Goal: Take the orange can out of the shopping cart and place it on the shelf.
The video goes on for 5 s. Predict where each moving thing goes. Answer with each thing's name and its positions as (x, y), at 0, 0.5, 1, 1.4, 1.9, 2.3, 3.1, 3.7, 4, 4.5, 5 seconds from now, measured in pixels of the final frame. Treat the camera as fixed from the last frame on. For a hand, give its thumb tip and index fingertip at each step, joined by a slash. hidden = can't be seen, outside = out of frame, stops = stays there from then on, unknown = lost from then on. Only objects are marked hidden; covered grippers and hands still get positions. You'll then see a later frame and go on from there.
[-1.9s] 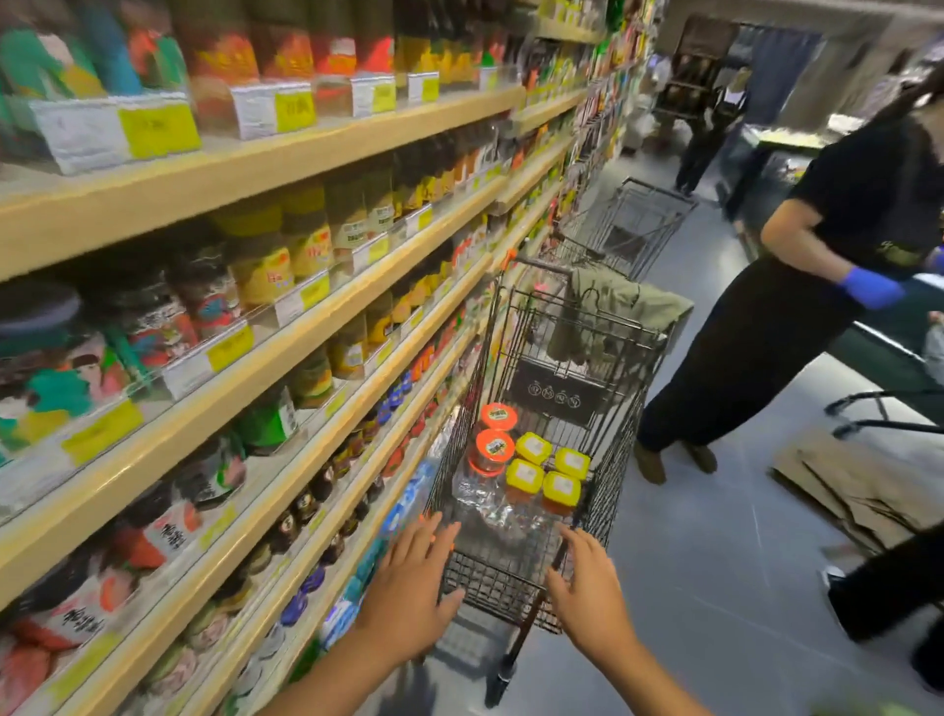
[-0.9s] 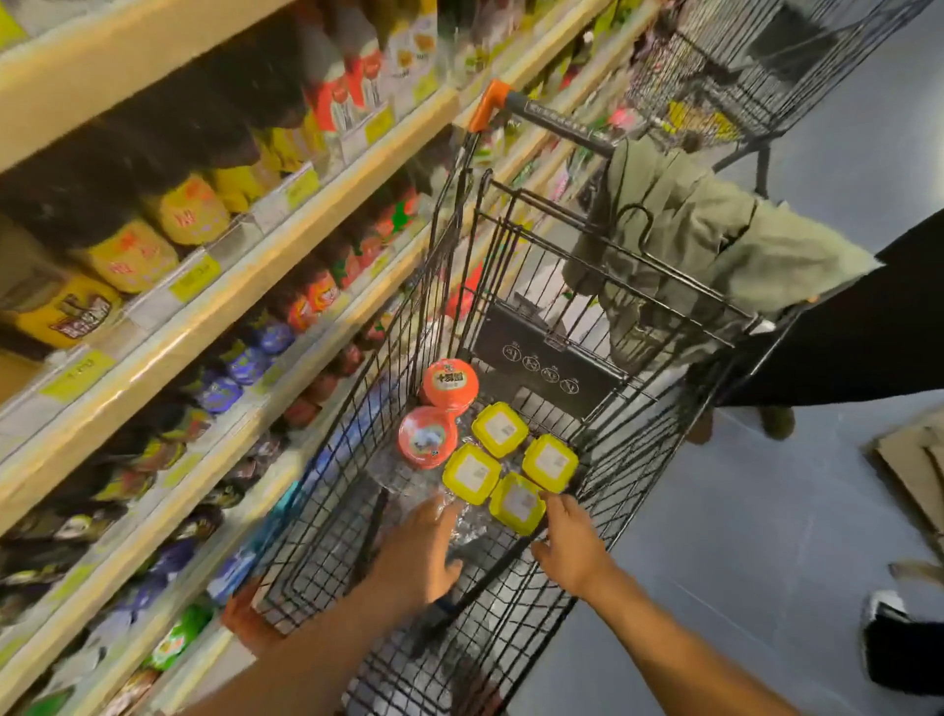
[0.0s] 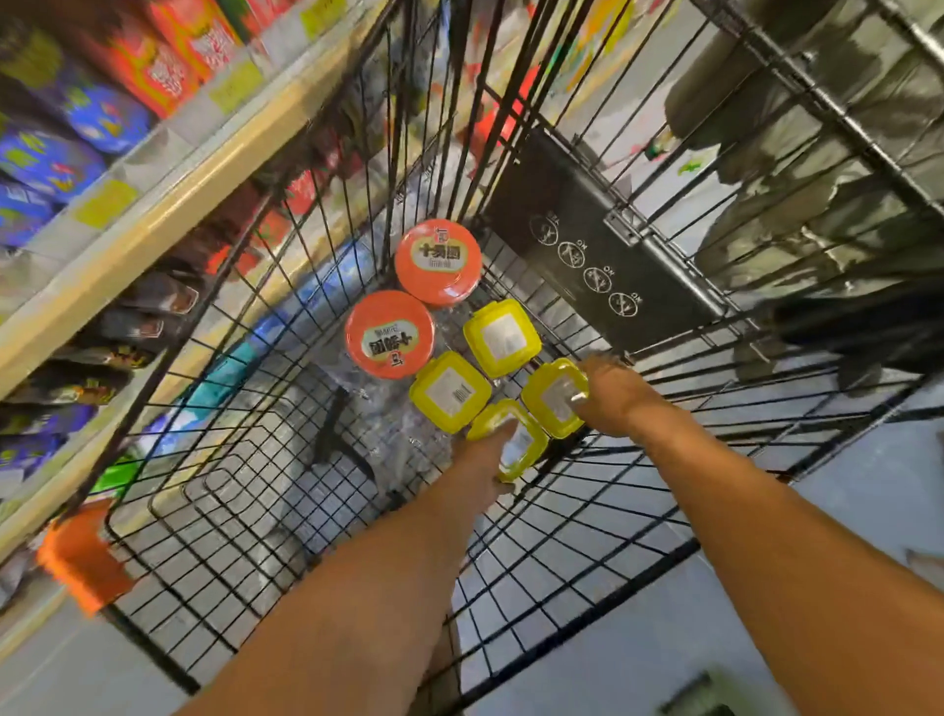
orange tub with yellow lid: (507, 440) (466, 472) (418, 487) (411, 462) (377, 455) (298, 434) hidden hidden hidden hidden hidden
orange tub with yellow lid: (558, 397) (551, 396) (542, 395) (521, 397) (490, 411) (474, 374) hidden hidden hidden hidden hidden
left hand: (519, 415)/(487, 425) (470, 455)/(456, 454) (411, 454)/(422, 460) (401, 423)/(421, 429) (365, 405)/(401, 420) (204, 343)/(328, 369) unknown
right hand: (571, 398)/(587, 371) (547, 431)/(575, 368) (515, 428)/(567, 361) (505, 396)/(520, 355) (481, 489)/(474, 361) (441, 453)/(443, 306) unknown

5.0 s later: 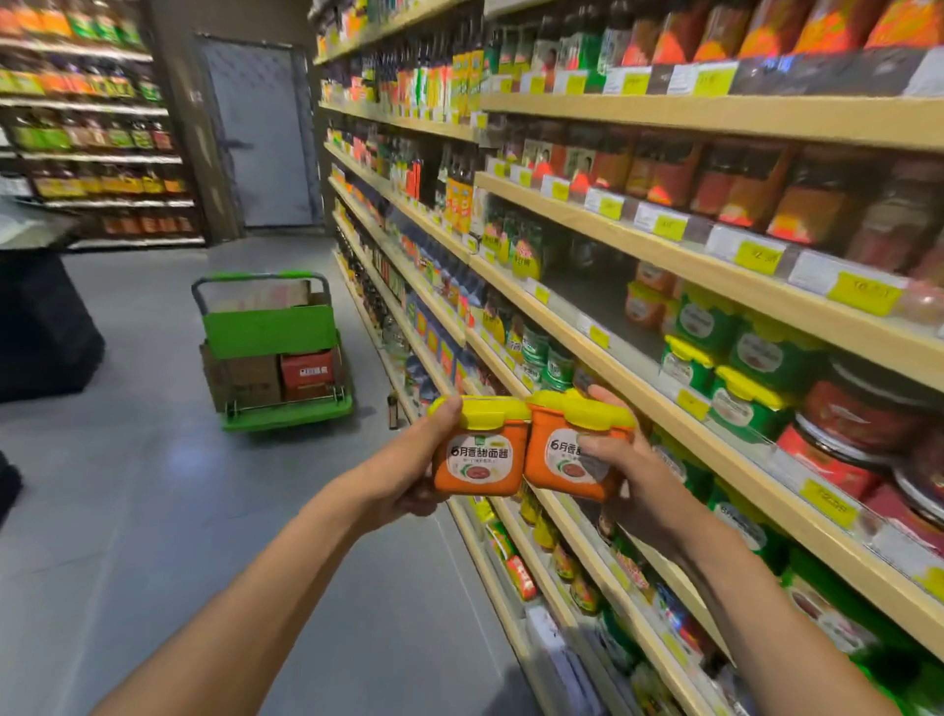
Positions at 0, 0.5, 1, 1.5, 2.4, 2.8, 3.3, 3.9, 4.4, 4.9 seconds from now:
orange tub with yellow lid: (481, 447) (501, 331) (523, 291) (516, 271) (549, 283) (581, 287) (612, 287) (628, 315) (632, 321) (634, 323)
orange tub with yellow lid: (575, 446) (567, 329) (557, 276) (563, 251) (541, 236) (541, 236) (571, 270) (584, 283) (597, 293) (599, 296)
left hand: (465, 404)/(466, 475) (504, 299)/(500, 349) (521, 267)/(530, 294) (509, 253)/(521, 268) (540, 263)/(562, 275) (573, 277)/(605, 277) (593, 279)/(613, 268) (587, 295)/(607, 286) (597, 300)/(614, 293) (593, 318)/(614, 292)
right hand: (573, 454)/(579, 390) (564, 336)/(576, 306) (566, 305)/(590, 278) (584, 279)/(604, 285) (578, 263)/(598, 263) (553, 293)/(588, 253) (590, 294)/(625, 264) (611, 316)/(632, 312) (622, 323)/(640, 312) (611, 337)/(650, 306)

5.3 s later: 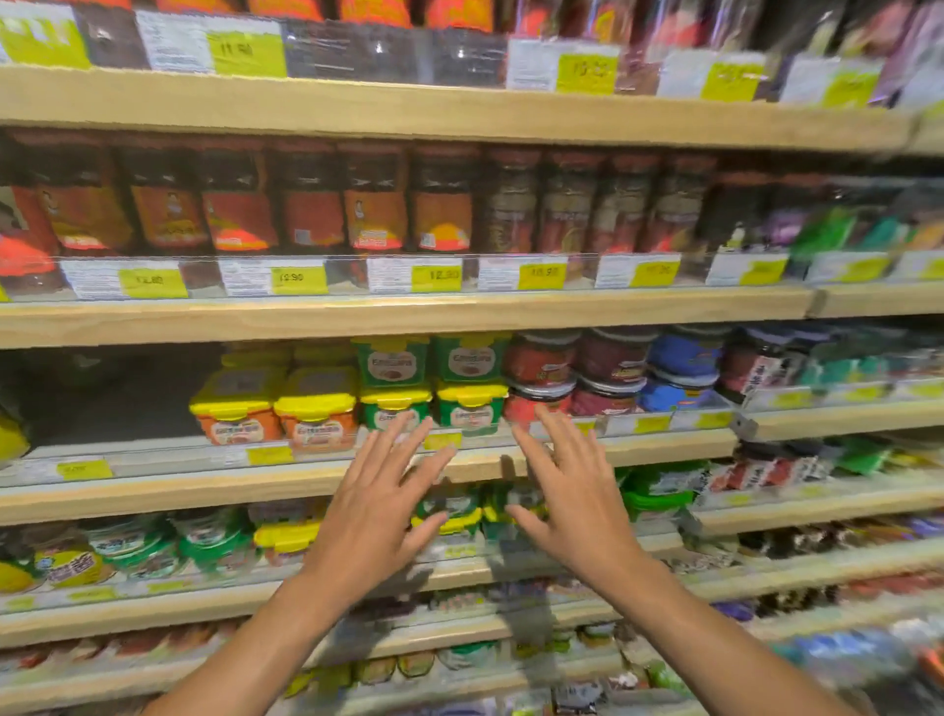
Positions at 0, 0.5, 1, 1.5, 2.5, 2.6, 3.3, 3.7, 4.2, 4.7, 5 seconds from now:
left hand: (448, 513)/(450, 443) (812, 645)/(837, 575) outside outside outside outside outside outside outside outside outside
right hand: (508, 507)/(518, 426) (880, 666)/(911, 589) outside outside outside outside outside outside outside outside outside

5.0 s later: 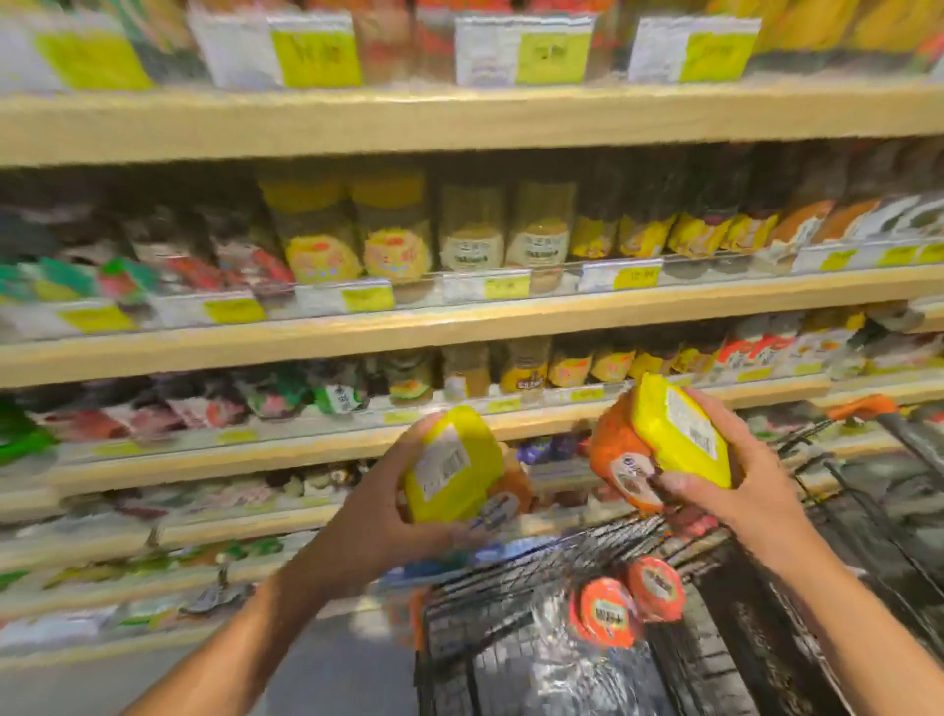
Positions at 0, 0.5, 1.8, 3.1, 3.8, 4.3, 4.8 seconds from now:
orange tub with yellow lid: (463, 472) outside hidden outside outside outside outside
orange tub with yellow lid: (659, 444) (94, 456) outside outside outside outside outside
left hand: (476, 528)/(443, 413) outside unknown
right hand: (663, 492)/(680, 393) outside/(126, 349) unknown

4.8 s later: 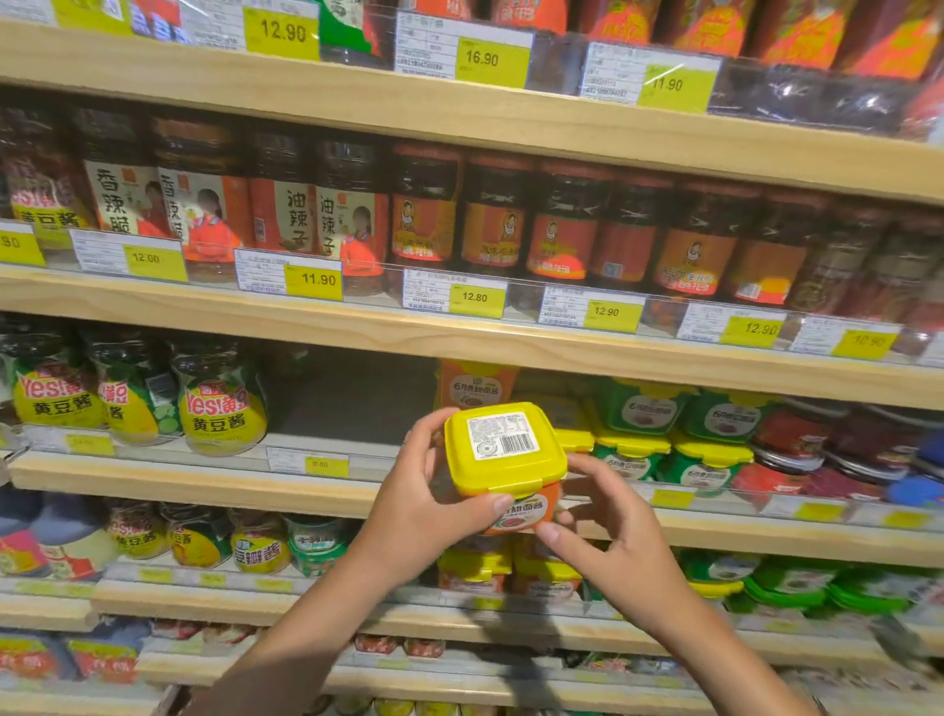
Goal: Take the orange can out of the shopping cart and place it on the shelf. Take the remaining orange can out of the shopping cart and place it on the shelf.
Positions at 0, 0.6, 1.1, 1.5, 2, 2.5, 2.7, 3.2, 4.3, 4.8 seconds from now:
orange tub with yellow lid: (506, 465) (600, 428) (575, 405) (568, 400) (566, 400) (572, 400) (572, 400) hidden hidden hidden
left hand: (509, 505)/(468, 414) (568, 457)/(550, 398) (531, 424)/(526, 390) (524, 435)/(522, 390) (532, 447)/(528, 405) (614, 529)/(613, 443) (743, 602)/(746, 496) outside outside outside
right hand: (537, 521)/(545, 461) (614, 474)/(636, 433) (590, 426)/(605, 410) (590, 421)/(602, 404) (587, 424)/(600, 409) (676, 509)/(689, 462) (822, 597)/(850, 518) outside outside outside

